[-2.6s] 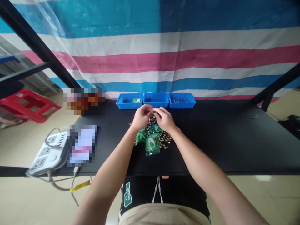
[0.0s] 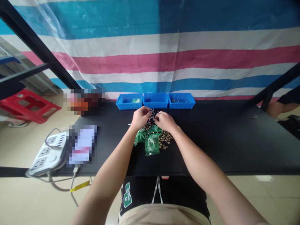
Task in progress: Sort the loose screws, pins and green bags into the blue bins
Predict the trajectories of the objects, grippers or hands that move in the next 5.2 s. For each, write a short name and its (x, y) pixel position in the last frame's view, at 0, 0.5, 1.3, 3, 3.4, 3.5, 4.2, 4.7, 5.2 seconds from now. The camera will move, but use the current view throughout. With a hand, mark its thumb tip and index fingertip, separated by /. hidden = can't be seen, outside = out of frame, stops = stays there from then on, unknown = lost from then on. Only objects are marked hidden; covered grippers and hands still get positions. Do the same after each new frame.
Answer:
silver metal pin: hidden hidden (154, 112) (178, 100) hidden hidden hidden hidden hidden
left hand: (151, 112)/(150, 112) (151, 112)/(151, 109) (157, 117)/(157, 111) (151, 109)/(149, 108) (151, 110)/(150, 108) (151, 111)/(150, 109) (151, 117)/(154, 117) (152, 119)/(155, 117) (152, 120)/(154, 120)
right hand: (155, 119)/(156, 121) (156, 115)/(155, 117) (157, 111)/(155, 116) (179, 101)/(176, 100) (166, 106)/(164, 106) (160, 111)/(159, 109) (155, 120)/(154, 119) (156, 118)/(158, 115) (156, 119)/(156, 120)

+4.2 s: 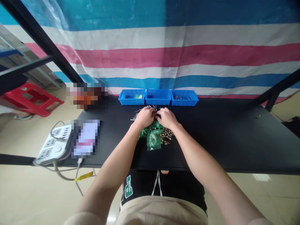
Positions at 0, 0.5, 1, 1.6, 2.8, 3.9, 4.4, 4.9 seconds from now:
silver metal pin: hidden hidden hidden hidden hidden (159, 102) (176, 98) hidden
left hand: (153, 113)/(156, 113) (154, 115)/(156, 114) (154, 116)/(156, 116) (155, 116)/(155, 116) (155, 114)/(155, 114) (153, 102)/(152, 102) (153, 106)/(152, 104) (152, 108)/(152, 106)
right hand: (156, 116)/(155, 115) (158, 114)/(160, 111) (158, 115)/(157, 116) (157, 114)/(157, 116) (156, 110)/(155, 111) (161, 104)/(161, 109) (175, 98)/(173, 102) unknown

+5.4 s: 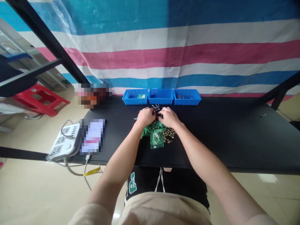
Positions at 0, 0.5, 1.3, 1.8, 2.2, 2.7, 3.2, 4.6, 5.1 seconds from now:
silver metal pin: hidden hidden (157, 108) (162, 102) (175, 96) (183, 96) hidden hidden hidden
left hand: (154, 114)/(154, 114) (155, 114)/(155, 115) (156, 105)/(154, 106) (155, 104)/(155, 104) (155, 107)/(154, 107) (156, 108)/(155, 107) (155, 109)/(155, 108) (154, 114)/(152, 115) (155, 109)/(156, 106)
right hand: (158, 117)/(157, 115) (158, 116)/(157, 114) (158, 112)/(158, 115) (163, 104)/(164, 109) (173, 97)/(173, 102) (181, 96)/(180, 100) (180, 97)/(179, 96) (158, 115)/(157, 111) (157, 114)/(156, 110)

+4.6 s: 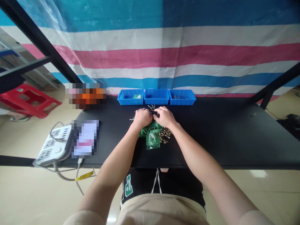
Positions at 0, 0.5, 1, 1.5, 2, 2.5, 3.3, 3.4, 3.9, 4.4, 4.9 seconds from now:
silver metal pin: hidden hidden (152, 106) (153, 107) (166, 97) (171, 97) hidden hidden hidden hidden hidden
left hand: (150, 115)/(148, 115) (151, 109)/(152, 107) (153, 110)/(155, 105) (153, 108)/(152, 103) (154, 107)/(150, 101) (153, 108)/(152, 103) (152, 109)/(152, 105) (151, 111)/(151, 107) (151, 115)/(151, 115) (150, 115)/(152, 115) (153, 113)/(157, 110)
right hand: (154, 115)/(153, 112) (153, 115)/(152, 110) (152, 114)/(152, 111) (156, 110)/(155, 113) (167, 101)/(165, 104) (174, 99)/(174, 101) (171, 99)/(171, 97) (163, 104)/(162, 101) (154, 116)/(153, 115) (154, 117)/(152, 117) (156, 111)/(155, 112)

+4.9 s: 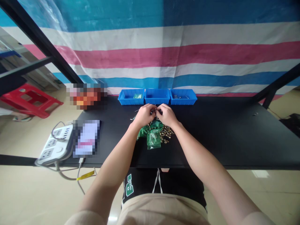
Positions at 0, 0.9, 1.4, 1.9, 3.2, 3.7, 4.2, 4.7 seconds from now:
left hand: (153, 113)/(157, 110) (153, 110)/(155, 109) (152, 109)/(153, 107) (151, 108)/(152, 106) (151, 108)/(151, 105) (152, 108)/(152, 106) (152, 113)/(153, 112) (153, 114)/(154, 114)
right hand: (157, 111)/(156, 112) (157, 107)/(155, 110) (155, 110)/(152, 105) (152, 114)/(149, 106) (157, 109)/(162, 98) (158, 110)/(160, 102) (155, 117)/(155, 114) (156, 116)/(155, 115)

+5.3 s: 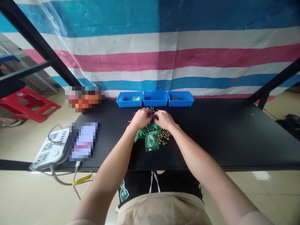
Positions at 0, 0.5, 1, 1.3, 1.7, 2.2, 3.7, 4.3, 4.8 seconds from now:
right hand: (155, 118)/(153, 118) (155, 118)/(153, 118) (156, 118)/(154, 118) (156, 118)/(155, 118) (156, 118)/(155, 118) (156, 119)/(155, 118) (155, 114)/(153, 116) (154, 114)/(152, 110) (154, 116)/(151, 109)

